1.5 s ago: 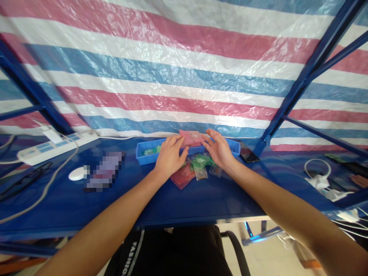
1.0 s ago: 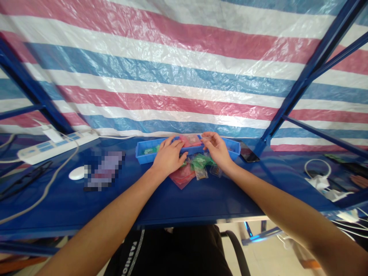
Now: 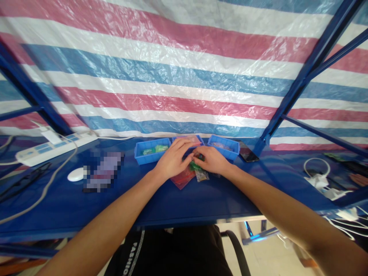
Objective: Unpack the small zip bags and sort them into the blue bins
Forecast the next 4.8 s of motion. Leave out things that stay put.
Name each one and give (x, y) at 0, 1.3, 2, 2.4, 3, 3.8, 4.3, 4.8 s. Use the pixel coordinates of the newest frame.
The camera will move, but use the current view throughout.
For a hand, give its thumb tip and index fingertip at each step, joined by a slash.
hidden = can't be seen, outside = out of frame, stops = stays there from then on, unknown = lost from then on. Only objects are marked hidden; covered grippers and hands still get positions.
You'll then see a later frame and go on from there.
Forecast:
green zip bag: (197, 159) (194, 150) (193, 145) (193, 148) (194, 146) (194, 144) (193, 144) (194, 147)
left hand: (193, 155)/(200, 145) (193, 154)/(196, 143) (195, 155)/(194, 139) (190, 149)/(194, 146) (194, 156)/(198, 145) (193, 152)/(195, 141) (190, 148)/(193, 142) (195, 156)/(197, 142)
right hand: (194, 159)/(193, 159) (194, 153)/(191, 149) (197, 147)/(199, 135) (198, 143)/(195, 143) (198, 145)/(198, 140) (199, 143)/(203, 149) (200, 140)/(198, 145) (200, 142)/(202, 150)

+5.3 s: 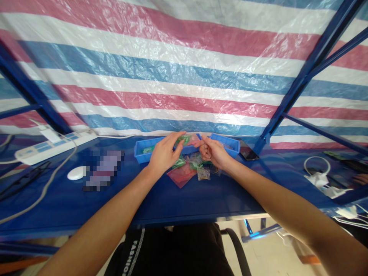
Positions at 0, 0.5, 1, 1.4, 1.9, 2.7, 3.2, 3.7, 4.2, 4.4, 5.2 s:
green zip bag: (179, 163) (179, 163) (179, 163) (177, 161) (189, 148) (193, 143) (192, 147) (193, 146) (189, 143) (189, 143) (191, 146)
left hand: (183, 143)/(186, 134) (168, 141)/(164, 145) (169, 142)/(164, 146) (169, 142)/(163, 145) (182, 145)/(186, 139) (192, 153)/(192, 137) (189, 149)/(192, 144) (193, 154)/(197, 145) (188, 147)/(186, 130) (190, 150)/(189, 132) (188, 147)/(192, 140)
right hand: (203, 135)/(197, 146) (201, 139)/(196, 149) (187, 173)/(183, 172) (188, 164)/(180, 166) (199, 141)/(195, 148) (196, 146)/(196, 137) (199, 141)/(195, 149) (199, 140)/(205, 153) (197, 143)/(197, 141) (195, 147)/(196, 149) (198, 142)/(198, 153)

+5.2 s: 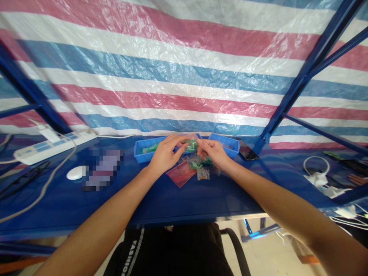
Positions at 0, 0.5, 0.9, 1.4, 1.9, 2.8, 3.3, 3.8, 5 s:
green zip bag: (191, 146) (195, 147) (191, 142) (195, 148) (178, 133) (166, 143) (152, 148) stops
pink zip bag: (181, 174) (181, 174) (181, 174) (181, 174) (181, 174) (181, 174) (175, 175) (184, 160) (189, 143)
left hand: (188, 147)/(191, 140) (191, 153)/(196, 144) (189, 147)/(190, 137) (191, 153)/(196, 146) (176, 137)/(172, 128) (171, 141)/(176, 139) (183, 148)/(190, 147) (187, 145)/(191, 147) (191, 148)/(192, 143)
right hand: (198, 142)/(198, 153) (198, 141)/(203, 150) (196, 143)/(196, 141) (198, 143)/(196, 141) (199, 140)/(197, 146) (187, 169)/(187, 163) (183, 186)/(178, 184) (188, 165)/(182, 162) (199, 142)/(202, 143)

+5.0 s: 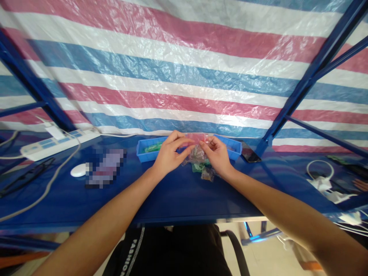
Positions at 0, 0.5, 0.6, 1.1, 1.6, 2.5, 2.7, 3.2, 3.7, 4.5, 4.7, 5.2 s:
pink zip bag: (191, 143) (193, 143) (193, 141) (194, 144) (194, 145) (193, 141) (195, 141) (191, 148) (196, 144) (189, 136) (189, 136) (193, 139)
left hand: (194, 148)/(194, 143) (195, 150)/(197, 147) (192, 145)/(196, 143) (190, 143)/(190, 136) (196, 151)/(198, 145) (192, 147)/(192, 137) (189, 141)/(190, 136) (185, 138)/(190, 151) (192, 153)/(194, 151) (193, 147)/(192, 139) (189, 144)/(188, 136) (189, 145)/(187, 135)
right hand: (202, 142)/(205, 144) (199, 147)/(196, 148) (200, 145)/(198, 145) (198, 145)/(199, 145) (199, 145)/(196, 147) (200, 143)/(200, 143) (200, 144)/(200, 142) (200, 147)/(197, 148) (197, 147)/(197, 139) (196, 150)/(193, 145) (198, 147)/(195, 142) (200, 143)/(202, 135)

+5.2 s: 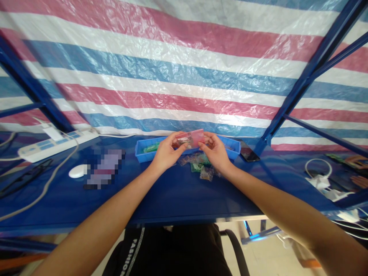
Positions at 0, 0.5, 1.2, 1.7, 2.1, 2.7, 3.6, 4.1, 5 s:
small clear zip bag: (185, 159) (185, 159) (185, 159) (185, 159) (185, 159) (182, 165) (191, 149) stops
left hand: (188, 145)/(186, 135) (178, 137)/(181, 133) (180, 143)/(190, 140) (185, 149)/(189, 142) (185, 148)/(189, 143) (185, 145)/(190, 142) (189, 153)/(195, 138) (190, 152)/(196, 137) (191, 150)/(194, 148)
right hand: (199, 143)/(201, 135) (200, 142)/(201, 137) (197, 145)/(196, 140) (192, 153)/(191, 150) (188, 168)/(185, 160) (190, 167)/(185, 167) (196, 146)/(197, 142) (194, 150)/(194, 144) (196, 146)/(193, 148)

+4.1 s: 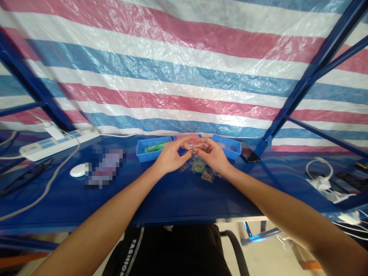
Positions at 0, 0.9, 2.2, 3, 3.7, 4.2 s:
small clear zip bag: (193, 148) (194, 149) (222, 138) hidden hidden hidden
small clear zip bag: hidden hidden hidden (193, 157) (192, 147) (192, 144)
left hand: (191, 152)/(197, 138) (192, 150)/(195, 148) (194, 155)/(199, 147) (192, 161)/(199, 156) (191, 150)/(195, 143) (193, 151)/(193, 139)
right hand: (195, 150)/(195, 145) (197, 146)/(194, 149) (218, 134)/(221, 136) (200, 149)/(199, 149) (198, 148)/(195, 145) (196, 150)/(198, 140)

